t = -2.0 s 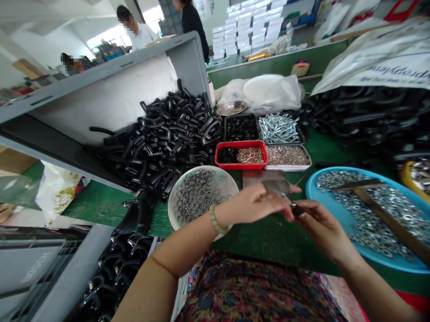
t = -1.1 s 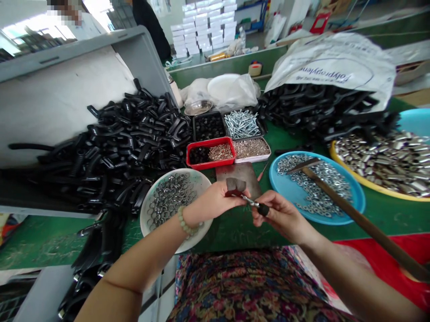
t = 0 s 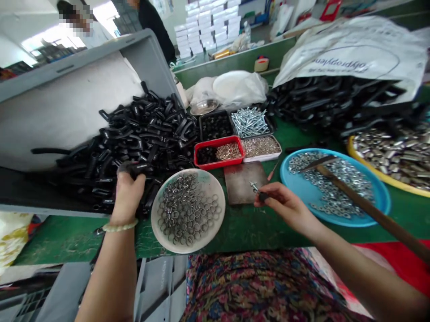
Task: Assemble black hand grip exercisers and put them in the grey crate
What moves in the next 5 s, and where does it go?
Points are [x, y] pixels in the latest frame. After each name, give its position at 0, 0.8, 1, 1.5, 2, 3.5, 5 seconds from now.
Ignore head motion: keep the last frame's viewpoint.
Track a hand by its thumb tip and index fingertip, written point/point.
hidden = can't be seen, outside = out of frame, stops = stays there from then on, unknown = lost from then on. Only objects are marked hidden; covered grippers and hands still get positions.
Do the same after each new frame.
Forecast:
adjustment screw with black knob: [259, 192] [264, 200] [266, 206] [265, 214] [253, 202] [250, 190] [249, 190]
black plastic grip handle with screw housing: [132, 169] [244, 199] [244, 200] [250, 204] [241, 197] [248, 181] [248, 182]
left hand: [154, 177]/[150, 165] [262, 192]/[249, 184] [263, 195]/[252, 188] [266, 220]/[255, 200] [257, 207]/[247, 189] [248, 193]/[247, 177] [249, 192]/[246, 180]
right hand: [264, 199]/[260, 193] [271, 209]/[263, 200] [272, 213]/[265, 206] [272, 215]/[267, 204] [259, 203]/[260, 197] [229, 154]/[228, 152] [269, 176]/[266, 166]

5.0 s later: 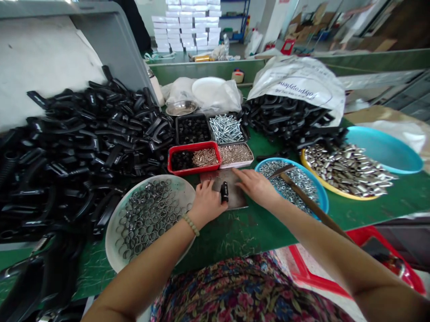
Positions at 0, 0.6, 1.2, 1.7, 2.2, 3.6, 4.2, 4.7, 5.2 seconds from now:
black plastic grip handle with screw housing: [224, 190] [225, 191] [219, 185] [222, 188] [222, 197] [235, 197] [236, 190] [223, 187] [233, 206]
wooden-handled hammer: [308, 200] [272, 200] [317, 199] stops
shiny metal spring sleeve: hidden hidden hidden hidden [266, 178] [241, 178] [245, 188] [231, 180] [228, 174]
left hand: [225, 200]/[223, 187] [225, 200]/[222, 182] [217, 178]/[226, 177] [232, 180]/[214, 165] [232, 183]/[218, 175] [245, 184]/[243, 180] [253, 199]/[251, 186] [238, 185]/[235, 180] [230, 181]/[225, 188]
right hand: [244, 183]/[241, 173] [247, 186]/[242, 180] [320, 171]/[317, 170] [344, 168]/[339, 164] [267, 183]/[266, 176] [255, 173]/[248, 164] [256, 193]/[251, 191] [298, 118]/[296, 123] unknown

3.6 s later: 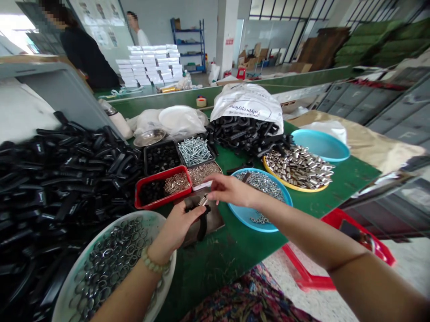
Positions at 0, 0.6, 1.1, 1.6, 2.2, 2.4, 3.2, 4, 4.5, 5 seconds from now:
black plastic grip handle with screw housing: [202, 222] [199, 215] [188, 214] [199, 233] [193, 257] [200, 259] [191, 225] [191, 225] [193, 223] [198, 221]
black plastic grip handle with hooked end: hidden hidden hidden hidden [233, 248] [226, 256] [189, 208] [189, 208] [192, 208] [197, 205]
shiny metal spring sleeve: [204, 200] [208, 210] [194, 205] [189, 200] [198, 219] [200, 215] [204, 212] stops
left hand: [206, 207]/[206, 202] [214, 220]/[212, 207] [199, 210]/[198, 204] [190, 208]/[188, 215] [200, 225]/[197, 226] [203, 222]/[199, 227] [178, 194]/[178, 194] [173, 178]/[175, 177] [194, 210]/[194, 208] [196, 212]/[194, 213]
right hand: [211, 194]/[207, 186] [215, 214]/[211, 212] [243, 136]/[244, 139] unknown

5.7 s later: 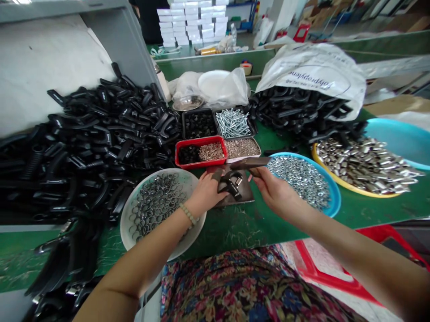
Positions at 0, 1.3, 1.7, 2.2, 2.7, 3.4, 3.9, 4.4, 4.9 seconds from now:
black plastic grip handle with hooked end: [227, 176] [239, 196] [239, 196] [239, 197] stops
wooden-handled hammer: [281, 198] [318, 190] stops
thin red-handled pick: [251, 176] [251, 176] [251, 176] [251, 176] [251, 176] [251, 176] [247, 178] [242, 182] [242, 184]
left hand: [226, 195]/[225, 175] [236, 144]/[235, 148] [232, 159]/[234, 155] [228, 183]/[225, 182] [231, 185]/[226, 185] [228, 191]/[226, 192] [227, 193]/[228, 189] stops
right hand: [250, 182]/[243, 173] [242, 147]/[240, 147] [246, 156]/[241, 156] [235, 170]/[234, 172] [235, 171]/[234, 173] [251, 177]/[251, 177] [251, 180]/[250, 182] [245, 176]/[245, 176] [241, 180]/[241, 179]

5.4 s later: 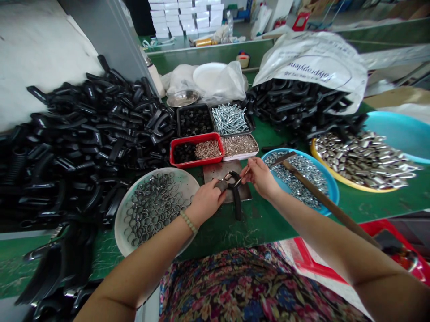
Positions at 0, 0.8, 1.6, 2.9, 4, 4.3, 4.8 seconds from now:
thin red-handled pick: [243, 176] [241, 186] [242, 184] [238, 198] [238, 188] [239, 187] [248, 182]
right hand: [252, 158]/[252, 163] [241, 186]/[240, 184] [255, 174]/[256, 177] [241, 209]/[235, 210] [238, 181]/[238, 180] [235, 175]/[235, 175] [209, 169]/[213, 169]

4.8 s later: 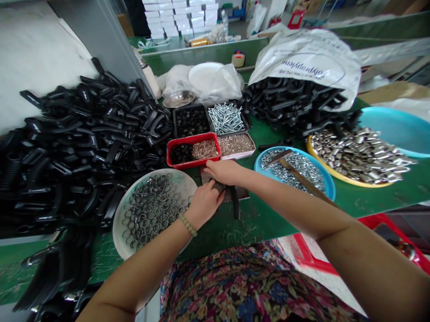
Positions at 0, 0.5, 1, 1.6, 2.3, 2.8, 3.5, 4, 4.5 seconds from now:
wooden-handled hammer: [314, 191] [314, 191] [314, 191] [314, 191] [314, 191] [314, 191] [314, 191] [318, 190] [269, 190]
thin red-handled pick: [243, 183] [254, 180] stops
right hand: [206, 169]/[209, 169] [249, 182]/[245, 173] [228, 182]/[228, 184] [229, 183]/[228, 184] [229, 183]/[228, 183] [227, 183]/[227, 183] [228, 187]/[229, 187] [292, 179]/[296, 172] [259, 187]/[253, 171]

